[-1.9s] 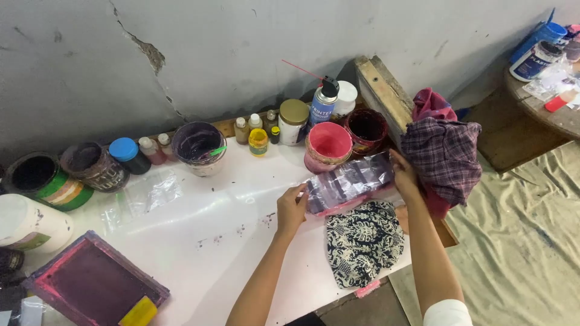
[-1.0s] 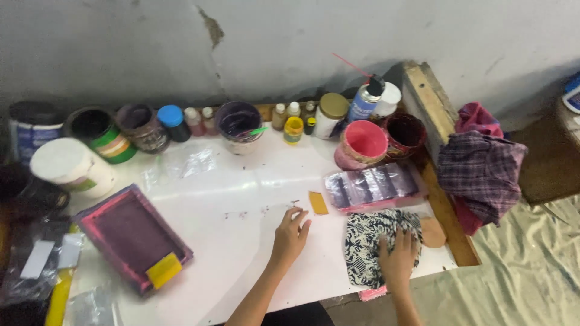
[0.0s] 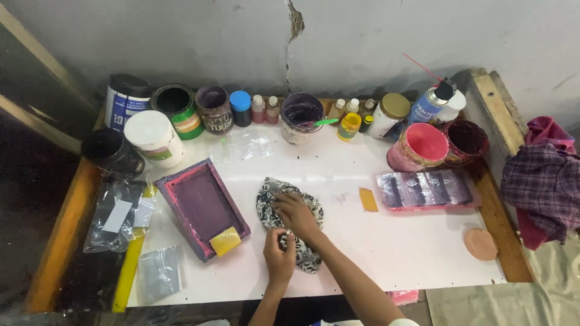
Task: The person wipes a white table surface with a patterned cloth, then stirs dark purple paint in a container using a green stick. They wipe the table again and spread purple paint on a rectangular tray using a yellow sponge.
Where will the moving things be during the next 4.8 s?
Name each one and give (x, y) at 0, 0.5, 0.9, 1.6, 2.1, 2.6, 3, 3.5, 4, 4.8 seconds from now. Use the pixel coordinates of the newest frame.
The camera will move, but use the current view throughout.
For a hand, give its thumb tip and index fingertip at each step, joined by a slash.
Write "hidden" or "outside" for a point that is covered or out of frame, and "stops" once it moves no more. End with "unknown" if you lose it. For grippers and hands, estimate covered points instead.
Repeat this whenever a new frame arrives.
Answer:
black and white patterned cloth: (290, 222) (325, 232) (286, 211) (295, 224) (327, 186) (303, 191) (332, 188) (331, 182) (318, 198) (324, 176)
left hand: (290, 235)/(287, 233) (306, 238)/(308, 232) (288, 230)/(289, 223) (293, 231)/(292, 221) (291, 231)/(291, 222) (292, 231)/(292, 223) (293, 232)/(296, 226) stops
right hand: (275, 210)/(270, 203) (314, 218)/(312, 210) (268, 202)/(265, 191) (280, 219)/(275, 201) (324, 165)/(325, 157) (298, 175)/(298, 163) (332, 172)/(335, 165) (331, 161)/(334, 154) (312, 184)/(310, 175) (323, 154)/(324, 148)

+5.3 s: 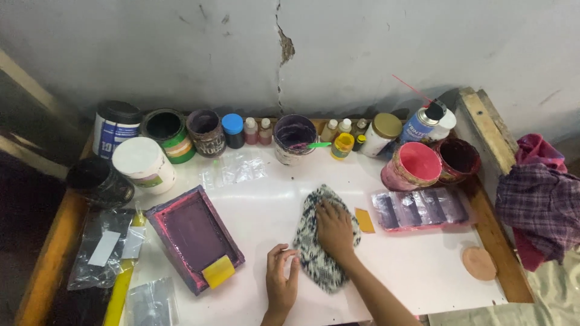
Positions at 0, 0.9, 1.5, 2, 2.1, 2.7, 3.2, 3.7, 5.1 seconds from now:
black and white patterned cloth: (326, 237) (346, 272) (341, 250) (347, 275) (343, 257) (341, 254) (315, 268) (289, 257) (320, 212)
left hand: (294, 258)/(297, 254) (295, 259)/(298, 254) (297, 260)/(299, 254) (298, 261)/(300, 255) (298, 261)/(299, 255) (298, 262)/(300, 255) (290, 263)/(292, 257) (286, 262)/(281, 271) (280, 259)/(287, 258)
right hand: (317, 217)/(317, 204) (340, 248)/(347, 233) (337, 230)/(341, 216) (339, 251)/(348, 237) (338, 233)/(347, 221) (334, 227)/(349, 219) (307, 254)/(301, 242) (266, 245)/(261, 235) (301, 189)/(301, 175)

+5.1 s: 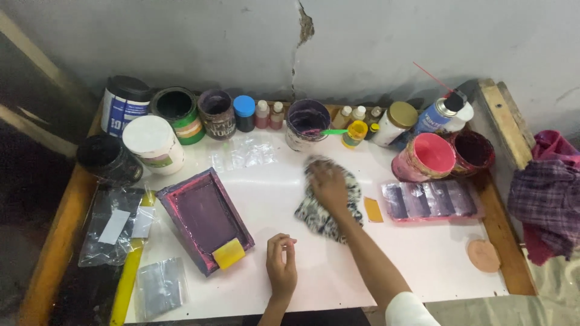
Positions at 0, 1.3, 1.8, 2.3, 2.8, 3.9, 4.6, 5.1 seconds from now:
black and white patterned cloth: (328, 199) (327, 195) (317, 196) (317, 200) (333, 248) (328, 261) (355, 248) (323, 236)
left hand: (288, 245)/(295, 244) (292, 243)/(300, 245) (293, 244)/(299, 244) (294, 244)/(300, 245) (306, 254)/(305, 244) (298, 248)/(296, 263) (318, 262)/(309, 242) (298, 255)/(309, 260)
right hand: (309, 175)/(310, 161) (313, 166)/(310, 161) (305, 168)/(302, 163) (297, 179)/(290, 169) (316, 224)/(313, 216) (313, 246)/(319, 264) (404, 246)/(388, 237) (300, 211)/(295, 201)

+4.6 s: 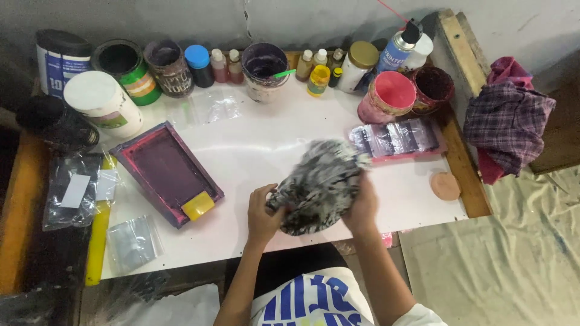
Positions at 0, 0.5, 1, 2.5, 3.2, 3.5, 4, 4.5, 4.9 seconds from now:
black and white patterned cloth: (320, 186) (291, 180) (294, 154) (317, 159) (307, 201) (309, 210) (280, 183) (311, 182) (302, 162)
left hand: (287, 203)/(276, 186) (263, 196)/(277, 201) (261, 193)/(274, 202) (284, 196)/(281, 201) (270, 177)/(263, 186) (269, 177)/(261, 184) (255, 179)/(254, 175) (297, 199)/(291, 184) (282, 188)/(285, 179)
right hand: (364, 178)/(350, 172) (266, 158)/(262, 151) (256, 127)/(256, 112) (292, 123)/(306, 111) (272, 178)/(271, 163) (275, 195)/(275, 175) (241, 160)/(256, 141) (312, 158)/(316, 136) (292, 122)/(312, 108)

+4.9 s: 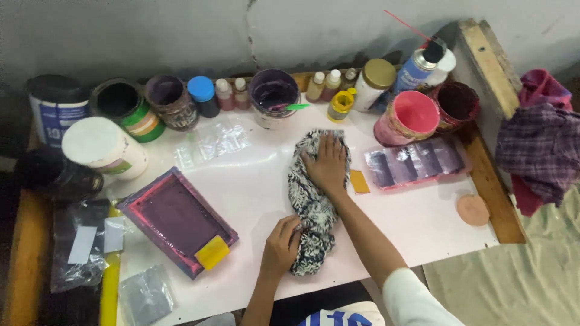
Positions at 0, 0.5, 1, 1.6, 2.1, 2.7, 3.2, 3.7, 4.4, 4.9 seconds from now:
black and white patterned cloth: (317, 197) (291, 220) (284, 201) (284, 203) (306, 207) (268, 214) (277, 210) (316, 201) (315, 200) (359, 256)
left hand: (298, 231)/(301, 221) (291, 227)/(290, 219) (290, 224)/(290, 218) (290, 224)/(290, 218) (292, 226)/(291, 220) (287, 230)/(289, 235) (303, 234)/(294, 248) (300, 225)/(300, 230) (289, 220)/(287, 215) (324, 254)/(316, 246)
right hand: (303, 151)/(323, 133) (273, 176)/(271, 165) (260, 143)/(250, 126) (260, 142)/(250, 126) (311, 159)/(308, 140) (226, 204)/(214, 191) (232, 186)/(235, 159) (296, 153)/(310, 136) (294, 150)/(308, 136) (392, 213)/(403, 201)

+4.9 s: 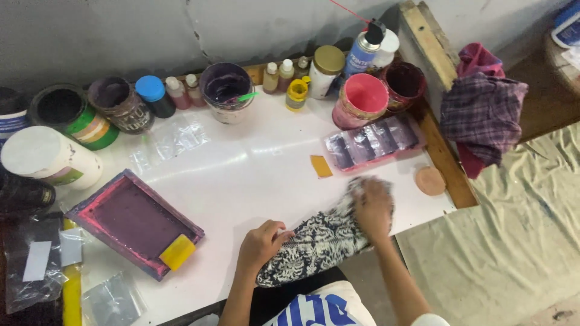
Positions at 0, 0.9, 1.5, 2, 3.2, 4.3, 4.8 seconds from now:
black and white patterned cloth: (326, 235) (300, 236) (287, 245) (281, 247) (282, 194) (380, 205) (378, 204)
left hand: (292, 238)/(284, 231) (293, 238)/(274, 248) (274, 237)/(265, 253) (270, 235)/(266, 247) (260, 222)/(258, 237) (268, 215)/(260, 232) (260, 167)/(236, 161)
right hand: (354, 190)/(365, 178) (271, 199)/(282, 177) (268, 234)/(262, 228) (257, 238)/(244, 228) (266, 143)/(283, 130) (349, 219)/(345, 188) (257, 187)/(265, 168)

